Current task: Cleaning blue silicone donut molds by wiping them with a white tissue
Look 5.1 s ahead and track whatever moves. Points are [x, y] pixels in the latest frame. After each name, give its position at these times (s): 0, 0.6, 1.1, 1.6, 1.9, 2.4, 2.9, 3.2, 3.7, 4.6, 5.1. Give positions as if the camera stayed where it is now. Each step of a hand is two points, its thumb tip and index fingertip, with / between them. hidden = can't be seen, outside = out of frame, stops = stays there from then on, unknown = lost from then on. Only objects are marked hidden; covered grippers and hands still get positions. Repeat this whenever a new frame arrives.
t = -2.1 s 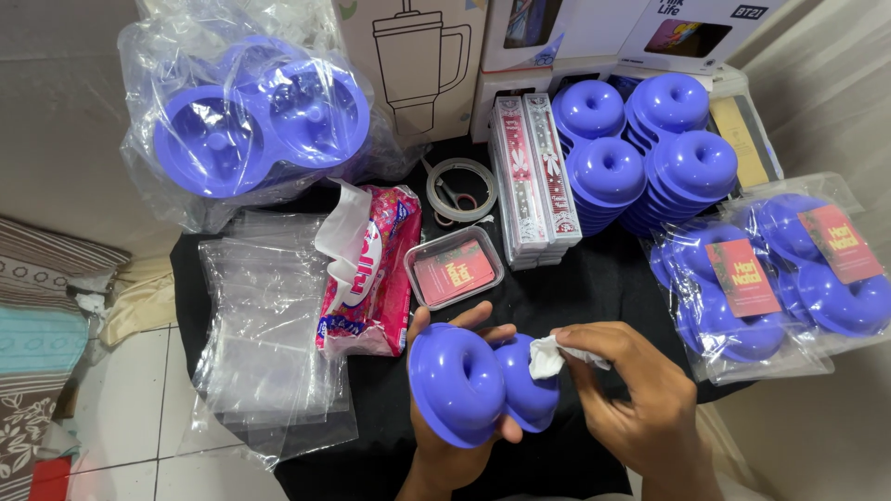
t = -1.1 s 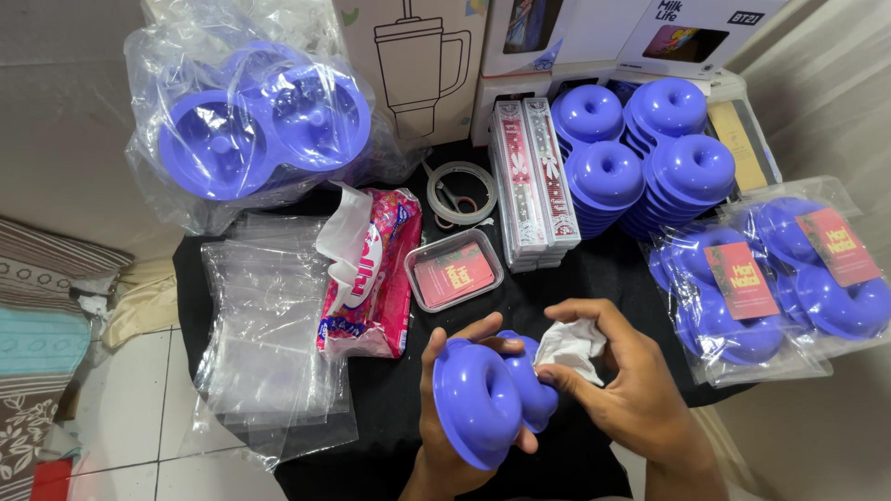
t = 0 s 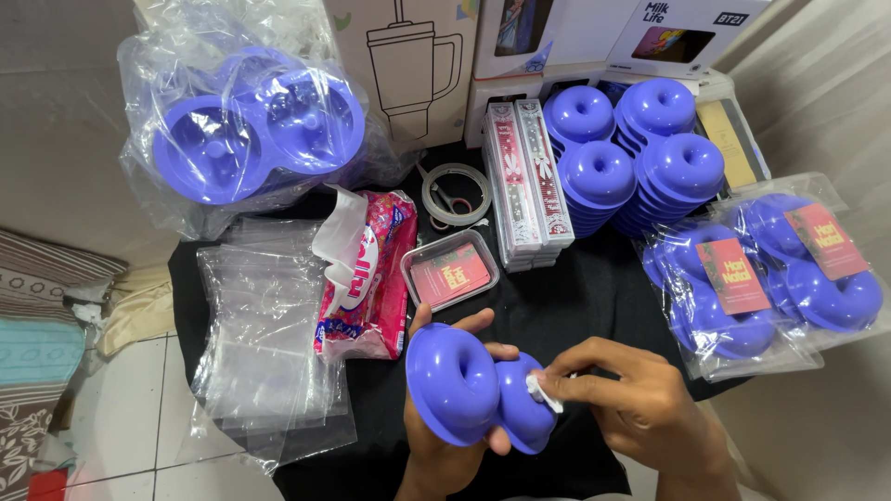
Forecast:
blue double donut mold: [480, 390] [479, 389] [525, 428] [483, 406] [440, 386] [462, 383] [443, 372] [428, 394] [437, 385] [533, 403] [517, 377]
crumpled white tissue: [544, 391] [523, 409] [538, 398] [544, 352] [557, 329] [507, 366] [559, 335] [516, 344] [533, 404] [535, 381] [543, 314]
left hand: [491, 429]/[424, 308] [480, 422]/[446, 302] [531, 439]/[504, 392] [447, 375]/[484, 344] [403, 367]/[452, 318] [427, 396]/[416, 308] [450, 424]/[376, 305] [464, 434]/[390, 322] [489, 409]/[419, 325] [523, 420]/[535, 352] [506, 408]/[509, 378]
right hand: [580, 375]/[545, 390] [534, 406]/[541, 403] [545, 396]/[554, 408] [555, 343]/[564, 368] [574, 336]/[581, 363] [532, 385]/[507, 366] [584, 343]/[578, 333] [530, 373]/[519, 358] [524, 430]/[519, 414] [544, 398]/[522, 386] [541, 328]/[532, 335]

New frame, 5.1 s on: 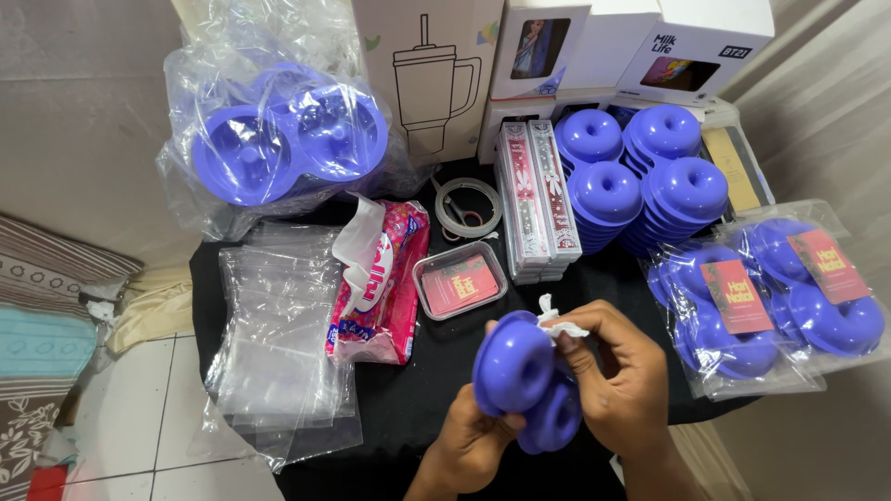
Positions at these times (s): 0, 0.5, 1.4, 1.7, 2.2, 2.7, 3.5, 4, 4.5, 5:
blue double donut mold: [529, 384] [506, 367] [507, 379] [505, 379] [508, 383] [510, 376] [527, 375] [522, 390] [544, 376] [545, 404]
crumpled white tissue: [558, 321] [549, 338] [527, 345] [518, 340] [525, 346] [543, 342] [549, 368] [543, 358] [577, 373] [570, 367]
left hand: [518, 414]/[521, 386] [482, 370]/[489, 325] [489, 367]/[489, 310] [489, 369]/[491, 314] [497, 374]/[483, 309] [510, 382]/[488, 312] [530, 391]/[510, 323] [521, 385]/[503, 312] [553, 402]/[540, 327] [551, 390]/[535, 316]
right hand: [557, 335]/[547, 342] [552, 348]/[543, 344] [546, 361]/[540, 345] [528, 355]/[519, 336] [540, 352]/[520, 343] [528, 351]/[536, 337] [542, 351]/[551, 350] [551, 361]/[544, 350] [566, 367]/[566, 380] [569, 377]/[568, 369]

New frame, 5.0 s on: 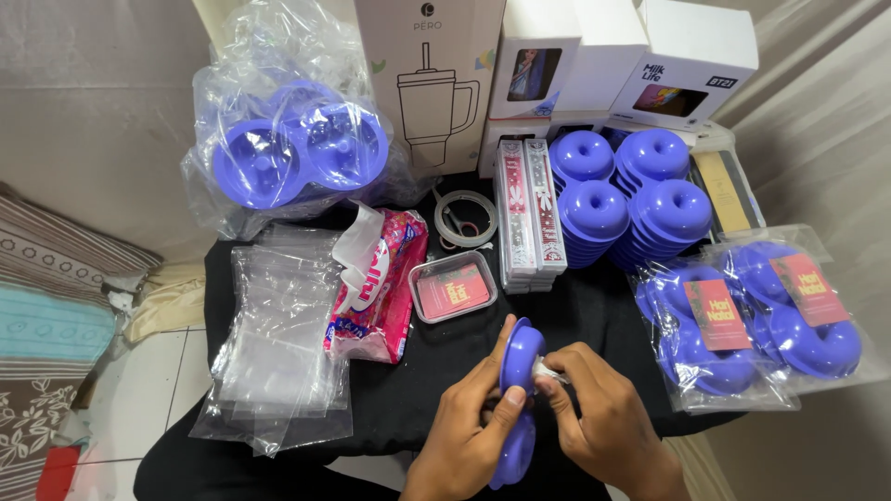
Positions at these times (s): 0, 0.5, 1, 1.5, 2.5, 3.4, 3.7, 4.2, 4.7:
blue double donut mold: [517, 402] [504, 389] [505, 378] [514, 377] [520, 358] [522, 344] [502, 357] [499, 359] [507, 363]
crumpled white tissue: [544, 370] [538, 363] [530, 348] [544, 355] [545, 325] [547, 316] [538, 316] [514, 330] [504, 325]
left hand: [521, 388]/[513, 321] [512, 373]/[513, 306] [510, 377]/[503, 311] [521, 374]/[514, 308] [518, 344]/[506, 288] [526, 347]/[514, 287] [498, 351]/[493, 298] [478, 340]/[486, 298] [481, 338]/[489, 297]
right hand: [543, 379]/[544, 372] [533, 366]/[550, 383] [534, 347]/[538, 381] [540, 348]/[551, 370] [541, 334]/[542, 313] [540, 312]/[540, 334] [557, 313]/[550, 324] [508, 352]/[510, 338] [516, 358]/[505, 347]

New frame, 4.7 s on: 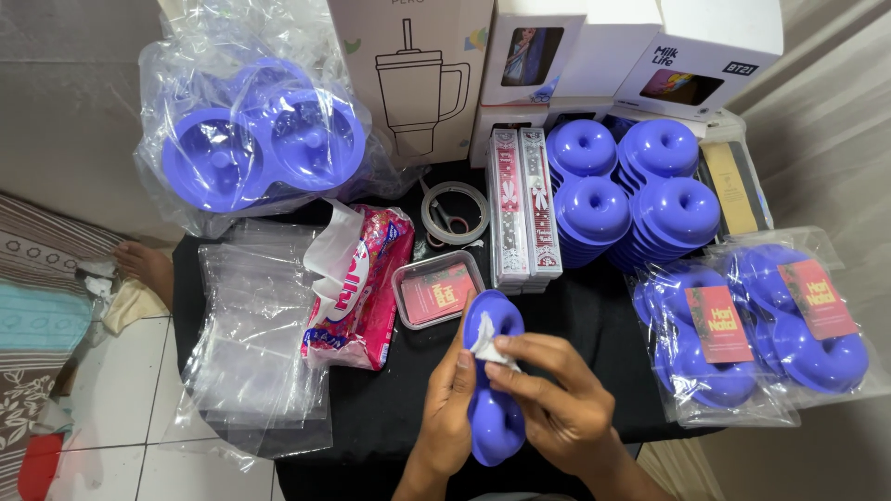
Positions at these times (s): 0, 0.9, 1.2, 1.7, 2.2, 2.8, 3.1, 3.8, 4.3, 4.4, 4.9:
blue double donut mold: [494, 380] [502, 386] [490, 374] [504, 385] [510, 385] [505, 394] [503, 391] [458, 370] [466, 364] [469, 367] [490, 358]
crumpled white tissue: [491, 344] [532, 312] [528, 364] [539, 305] [584, 305] [528, 359] [538, 354] [500, 352] [506, 356] [515, 365] [531, 323]
left hand: [467, 355]/[477, 306] [486, 366]/[492, 313] [467, 360]/[480, 318] [493, 376]/[502, 310] [494, 370]/[507, 320] [486, 384]/[507, 364] [473, 384]/[492, 368] [417, 379]/[427, 353] [420, 357]/[438, 340] [420, 355]/[438, 335] [452, 362]/[458, 328]
right hand: [503, 381]/[492, 369] [534, 337]/[530, 317] [529, 366]/[531, 349] [533, 332]/[529, 320] [591, 335]/[583, 328] [537, 360]/[522, 341] [552, 349]/[538, 346] [493, 354]/[494, 363] [507, 365]/[514, 378] [518, 372]/[529, 391] [533, 331]/[529, 313]

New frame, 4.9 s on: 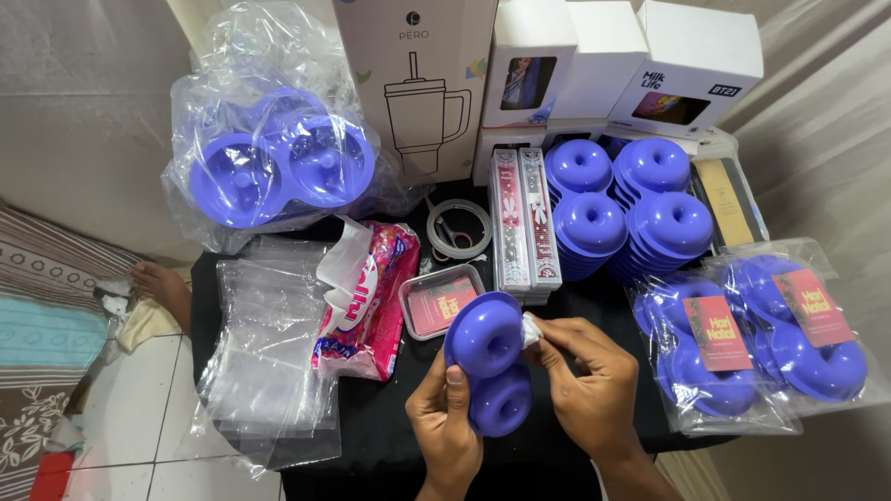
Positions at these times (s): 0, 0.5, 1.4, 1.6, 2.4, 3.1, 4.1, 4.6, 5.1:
blue double donut mold: [491, 366] [494, 395] [488, 380] [475, 360] [477, 350] [509, 353] [468, 371] [481, 384] [491, 395]
crumpled white tissue: [530, 330] [499, 328] [513, 355] [530, 347] [539, 356] [575, 343] [540, 359] [534, 379] [537, 389]
left hand: [455, 369]/[460, 338] [474, 368]/[499, 358] [471, 373]/[478, 339] [481, 379]/[478, 349] [503, 385]/[520, 364] [503, 368]/[488, 346] [429, 364]/[436, 353] [452, 356]/[463, 348] [468, 371]/[475, 366]
right hand: [532, 338]/[528, 321] [493, 364]/[483, 341] [526, 365]/[518, 368] [552, 346]/[545, 343] [544, 349]/[551, 332] [578, 334]/[578, 319] [542, 354]/[542, 341] [531, 371]/[535, 346] [513, 381]/[525, 345]

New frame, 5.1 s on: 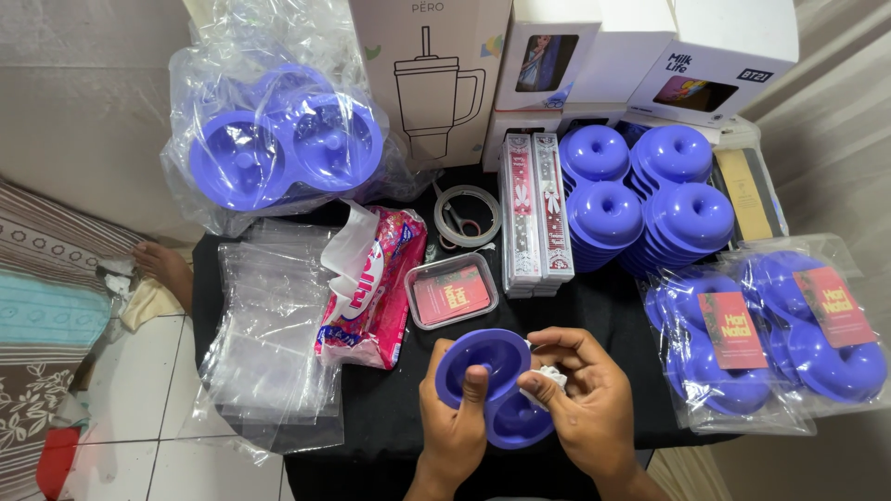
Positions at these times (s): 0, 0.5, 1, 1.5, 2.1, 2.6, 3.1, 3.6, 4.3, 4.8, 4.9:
blue double donut mold: [498, 390] [491, 392] [516, 392] [505, 434] [490, 361] [473, 385] [495, 419] [513, 408] [519, 447] [506, 406] [508, 415]
crumpled white tissue: [546, 384] [527, 385] [540, 366] [537, 381] [571, 351] [552, 372] [531, 408] [525, 383] [525, 391] [557, 355] [557, 362]
left hand: [475, 365]/[482, 359] [466, 375]/[472, 373] [504, 379]/[495, 380] [520, 406]/[494, 410] [429, 408]/[435, 318] [374, 375]/[430, 348] [427, 365]/[493, 368] [441, 378]/[502, 360] [502, 388]/[523, 350] [487, 378]/[505, 329] [493, 382]/[512, 334]
right hand: [521, 376]/[534, 339] [523, 389]/[520, 368] [538, 359]/[539, 352] [529, 382]/[533, 380] [576, 348]/[574, 339] [553, 365]/[558, 365] [517, 413]/[529, 411] [518, 375]/[527, 376] [512, 389]/[522, 389] [554, 351]/[557, 350] [552, 356]/[555, 355]

